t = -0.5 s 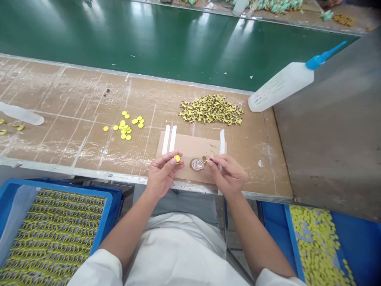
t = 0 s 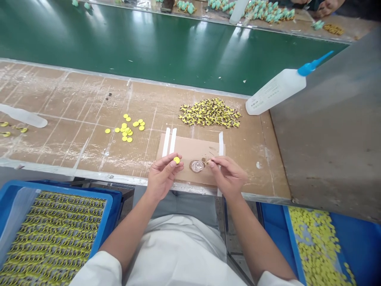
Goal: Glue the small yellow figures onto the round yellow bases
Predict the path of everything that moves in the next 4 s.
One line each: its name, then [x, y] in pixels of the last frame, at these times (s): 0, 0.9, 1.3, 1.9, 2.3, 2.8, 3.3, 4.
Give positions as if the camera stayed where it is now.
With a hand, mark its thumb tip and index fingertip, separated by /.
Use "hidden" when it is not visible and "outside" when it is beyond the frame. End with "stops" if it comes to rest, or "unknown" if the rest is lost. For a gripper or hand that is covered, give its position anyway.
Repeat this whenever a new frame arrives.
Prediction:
round yellow base: [177, 160] [186, 178] [185, 179] [184, 179] [184, 178] [185, 179] [184, 177] [188, 182]
small yellow and black figure: [207, 162] [198, 180] [192, 180] [189, 178] [189, 179] [189, 179] [187, 179] [191, 182]
left hand: [176, 162]/[175, 155] [184, 180]/[185, 171] [185, 182]/[184, 172] [184, 182]/[183, 171] [185, 180]/[184, 170] [186, 183]/[184, 174] [185, 180]/[186, 172] [188, 188]/[187, 179]
right hand: [211, 164]/[211, 160] [205, 179]/[207, 177] [199, 180]/[201, 178] [196, 180]/[198, 177] [196, 179]/[198, 178] [195, 179]/[197, 179] [192, 178]/[191, 177] [193, 185]/[193, 184]

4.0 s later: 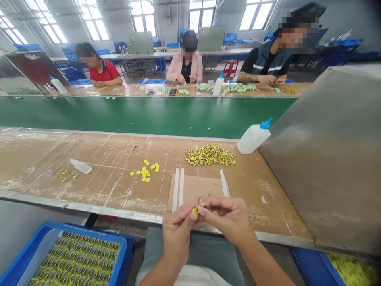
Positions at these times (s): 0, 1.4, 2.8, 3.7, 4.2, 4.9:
round yellow base: [195, 211] [201, 256] [195, 239] [201, 252] [202, 252] [205, 252]
small yellow and black figure: [197, 211] [200, 246] [195, 231] [199, 239] [200, 241] [203, 242]
left hand: [196, 216]/[195, 209] [205, 272]/[193, 251] [201, 256]/[190, 226] [205, 272]/[199, 250] [204, 272]/[195, 225] [211, 274]/[200, 226]
right hand: [198, 211]/[200, 213] [201, 247]/[201, 245] [199, 228]/[201, 222] [205, 249]/[206, 252] [208, 252]/[208, 254] [211, 253]/[211, 257]

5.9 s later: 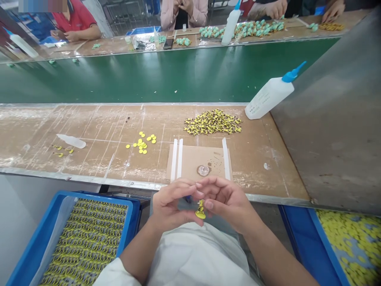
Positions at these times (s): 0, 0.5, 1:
round yellow base: [201, 214] [196, 202] [192, 186]
small yellow and black figure: [201, 206] [199, 196] [196, 186]
left hand: [204, 231]/[194, 188] [198, 208]/[187, 180] [192, 193]/[179, 177]
right hand: [205, 202]/[200, 188] [200, 194]/[199, 176] [199, 187]/[204, 185]

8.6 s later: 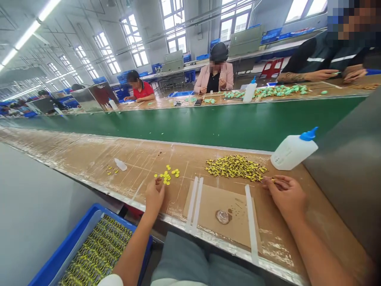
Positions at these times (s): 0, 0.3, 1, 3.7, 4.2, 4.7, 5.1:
left hand: [164, 184]/[161, 178] [163, 174]/[160, 167] [168, 176]/[168, 171] unknown
right hand: [265, 175]/[272, 178] [271, 177]/[272, 177] [269, 176]/[271, 177] [247, 188]/[246, 186] [249, 192]/[247, 186] [254, 190]/[253, 187] [236, 204]/[235, 200]

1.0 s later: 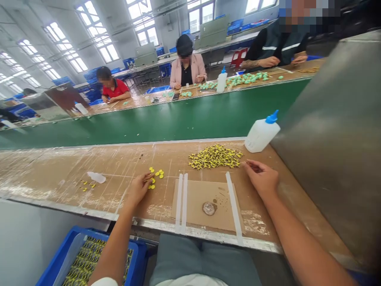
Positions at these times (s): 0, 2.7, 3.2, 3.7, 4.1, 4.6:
small yellow and black figure: hidden hidden hidden hidden [216, 194] [211, 203]
right hand: [245, 162]/[247, 162] [228, 177]/[227, 174] [230, 180]/[228, 174] [234, 178]/[233, 175] [219, 195]/[218, 191] [216, 205]/[213, 203]

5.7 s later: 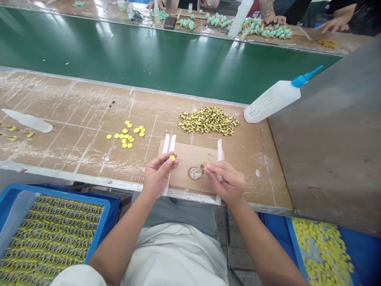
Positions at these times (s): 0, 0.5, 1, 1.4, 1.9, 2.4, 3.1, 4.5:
round yellow base: [172, 158] [172, 159] [187, 177] [187, 182] [186, 182] [186, 184] [188, 187] [190, 226]
small yellow and black figure: [203, 169] [204, 169] [205, 176] [194, 180] [191, 181] [190, 185] [191, 186] [195, 222]
left hand: [172, 160]/[172, 153] [172, 162]/[171, 154] [184, 179]/[185, 169] [185, 183]/[189, 172] [184, 183]/[188, 173] [186, 185]/[189, 175] [190, 187]/[190, 179] [192, 229]/[185, 216]
right hand: [208, 172]/[207, 168] [208, 171]/[208, 168] [210, 175]/[215, 166] [199, 180]/[201, 175] [197, 183]/[199, 180] [196, 185]/[198, 185] [196, 187]/[197, 184] [199, 226]/[202, 215]

